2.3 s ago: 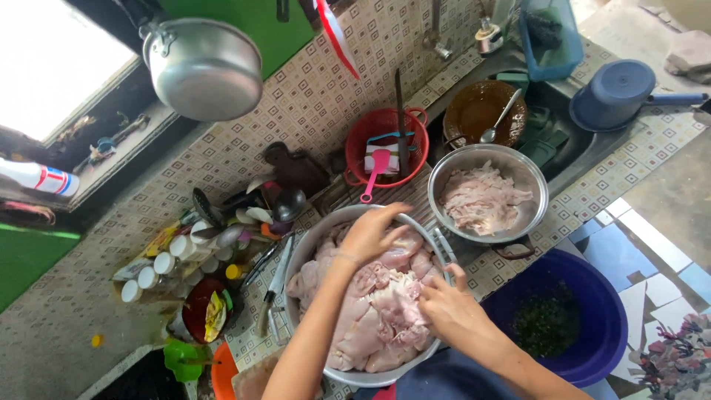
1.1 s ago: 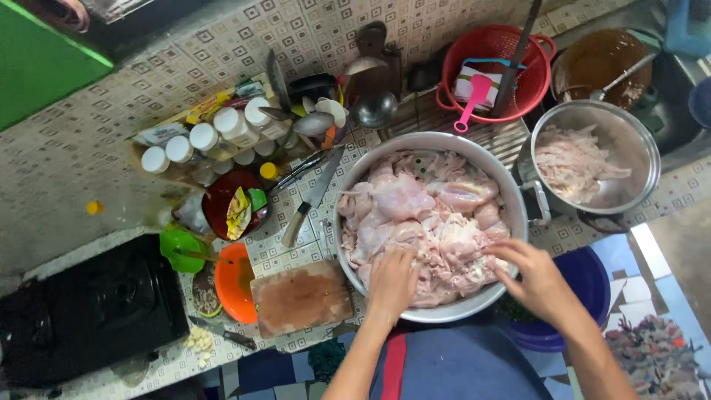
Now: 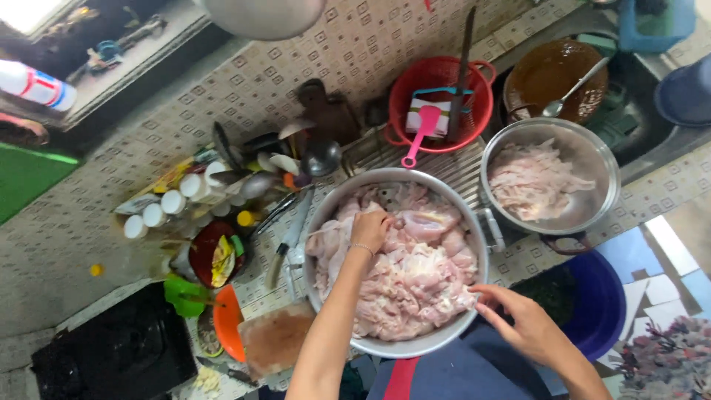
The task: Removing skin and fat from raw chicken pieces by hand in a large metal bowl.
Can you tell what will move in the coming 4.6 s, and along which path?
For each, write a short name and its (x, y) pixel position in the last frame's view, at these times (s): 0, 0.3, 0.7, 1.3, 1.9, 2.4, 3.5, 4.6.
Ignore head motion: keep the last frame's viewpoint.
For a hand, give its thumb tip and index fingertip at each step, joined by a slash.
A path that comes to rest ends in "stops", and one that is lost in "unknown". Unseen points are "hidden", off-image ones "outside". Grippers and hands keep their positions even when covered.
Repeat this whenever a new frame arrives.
raw chicken piece with loose skin: hidden hidden (390, 212) (364, 299) (367, 331) (382, 316) (407, 297) (426, 284)
left hand: (392, 219)/(388, 227) (403, 220)/(399, 222) (380, 204)/(384, 213) (353, 314)/(361, 315) (341, 334)/(353, 336) (352, 303)/(358, 324) (413, 303)/(409, 267) (423, 284)/(421, 269)
right hand: (477, 312)/(467, 294) (455, 334)/(448, 313) (473, 321)/(466, 302) (364, 312)/(374, 300) (385, 340)/(389, 338) (416, 338)/(408, 327) (436, 310)/(430, 282) (436, 279)/(430, 276)

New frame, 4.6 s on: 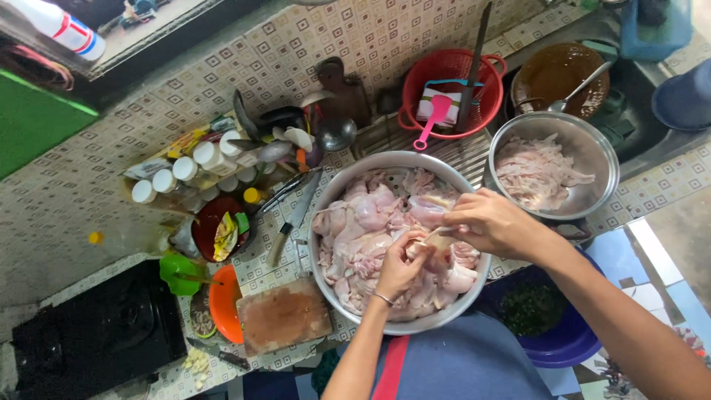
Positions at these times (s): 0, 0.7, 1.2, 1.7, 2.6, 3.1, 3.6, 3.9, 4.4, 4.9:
raw chicken piece with loose skin: (437, 247) (384, 257) hidden hidden hidden hidden hidden hidden hidden hidden
large raw chicken fillet: hidden hidden hidden (369, 253) (410, 253) (393, 288) (420, 260) (509, 264) (449, 252) hidden
strip of pale chicken skin: hidden hidden hidden hidden (393, 227) (370, 266) (302, 266) (340, 243) (407, 203) (594, 148)
left hand: (430, 253)/(429, 238) (350, 282)/(361, 262) (392, 279)/(397, 262) (364, 231)/(364, 250) (385, 244)/(394, 246) (384, 263)/(376, 293) (274, 228)/(271, 259) (260, 247)/(250, 268) (430, 234)/(420, 235) (614, 189)/(604, 181)
right hand: (450, 235)/(444, 232) (417, 266)/(417, 267) (398, 297)/(389, 278) (381, 289)/(385, 248) (410, 237)/(417, 244) (386, 289)/(395, 286) (430, 266)/(432, 266) (501, 266)/(498, 254) (423, 284)/(424, 269) (420, 292)/(432, 288)

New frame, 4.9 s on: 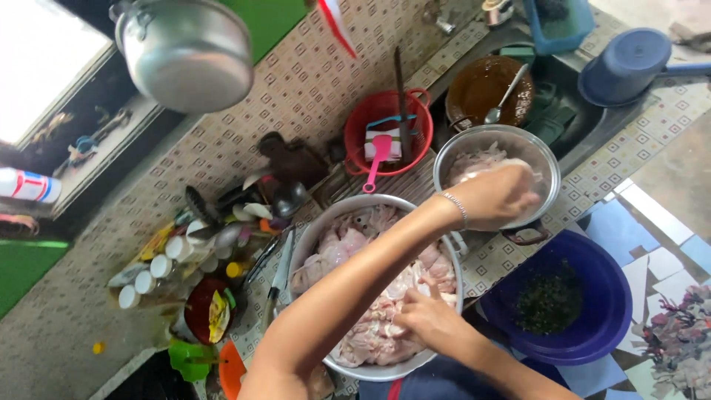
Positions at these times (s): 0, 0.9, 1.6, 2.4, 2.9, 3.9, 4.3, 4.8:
plump pink chicken piece: (399, 251) (401, 270) hidden hidden hidden hidden hidden hidden
left hand: (532, 202)/(525, 194) (419, 241)/(416, 240) (341, 274)/(334, 255) (429, 275)/(416, 259) (402, 284)/(404, 293) (399, 296)/(405, 277) (313, 290)/(319, 271) (387, 266)/(393, 257)
right hand: (394, 337)/(406, 329) (411, 318)/(409, 324) (434, 263)/(429, 251) (508, 363)/(483, 352) (499, 333)/(480, 323) (473, 331)/(462, 320) (463, 329)/(452, 320) (456, 330)/(446, 320)

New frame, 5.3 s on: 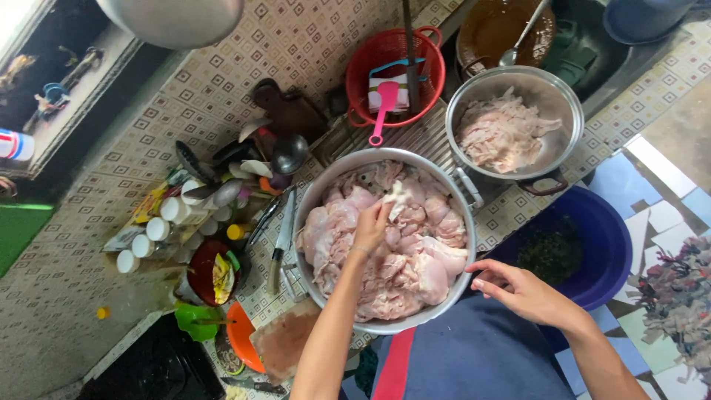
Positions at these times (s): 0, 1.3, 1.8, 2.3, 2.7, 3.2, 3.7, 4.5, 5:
small raw chicken piece: hidden hidden hidden (409, 226) (386, 247) (371, 271) (364, 272) (363, 277) (369, 274)
left hand: (388, 206)/(393, 208) (378, 280)/(355, 249) (412, 228)/(410, 222) (403, 221)/(403, 220) (373, 239)/(369, 229) (361, 269)/(367, 270) (349, 288)/(348, 283) (349, 286)/(343, 277) (363, 293)/(367, 287)
right hand: (474, 284)/(461, 276) (407, 240)/(407, 237) (401, 240)/(398, 233) (432, 238)/(429, 231) (391, 261)/(382, 245) (379, 268)/(365, 247) (369, 281)/(367, 268) (368, 272)/(356, 274) (371, 274)/(365, 274)

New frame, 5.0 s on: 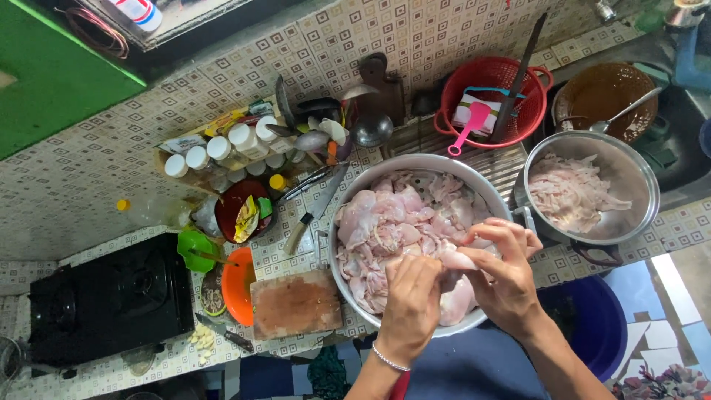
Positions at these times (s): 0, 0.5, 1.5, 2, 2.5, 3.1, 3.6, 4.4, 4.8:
small raw chicken piece: (453, 260) (449, 272) (482, 278) (494, 278) (491, 261) (461, 280) (462, 268) (455, 254) (441, 265)
left hand: (439, 276)/(444, 272) (425, 266)/(432, 274) (421, 229)/(425, 243) (455, 260)/(476, 243) (482, 283)/(472, 292) (447, 294)/(439, 312) (433, 286)/(422, 301) (416, 274)/(419, 301) (408, 284)/(399, 300)
right hand: (458, 260)/(449, 258) (460, 277)/(453, 276) (495, 294)/(501, 294) (512, 282)/(511, 278) (514, 245)/(488, 251) (466, 267)/(476, 271) (471, 257)/(476, 261) (463, 231)/(469, 242) (449, 253)/(444, 266)

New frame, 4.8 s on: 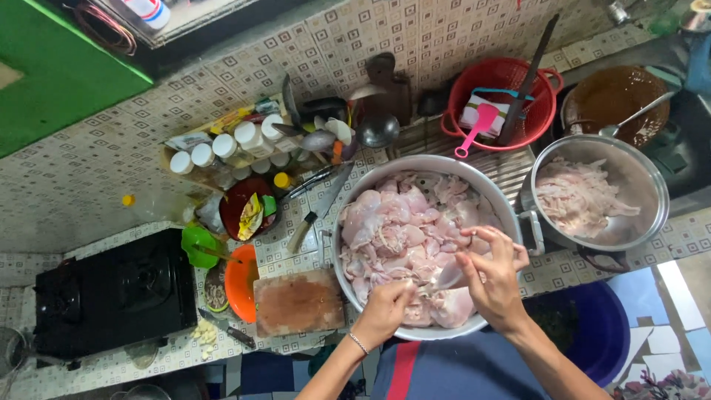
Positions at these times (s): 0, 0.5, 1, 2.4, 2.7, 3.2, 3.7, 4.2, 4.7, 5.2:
small raw chicken piece: (449, 272) (462, 284) (433, 264) hidden hidden hidden hidden hidden hidden hidden
left hand: (415, 290)/(405, 306) (456, 320)/(433, 339) (423, 322)/(406, 347) (699, 207)/(691, 192) (669, 213)/(684, 198) (497, 178)/(489, 177) (433, 241)/(434, 239) (439, 213)/(459, 193) (447, 206)/(450, 190) (431, 181)/(435, 187)
right hand: (458, 261)/(452, 273) (464, 254)/(462, 260) (434, 240)/(443, 244) (461, 265)/(453, 240) (444, 281)/(441, 254) (468, 270)/(473, 266) (473, 252)/(480, 246) (474, 287)/(475, 277) (520, 343)/(505, 318) (530, 312)/(517, 291)

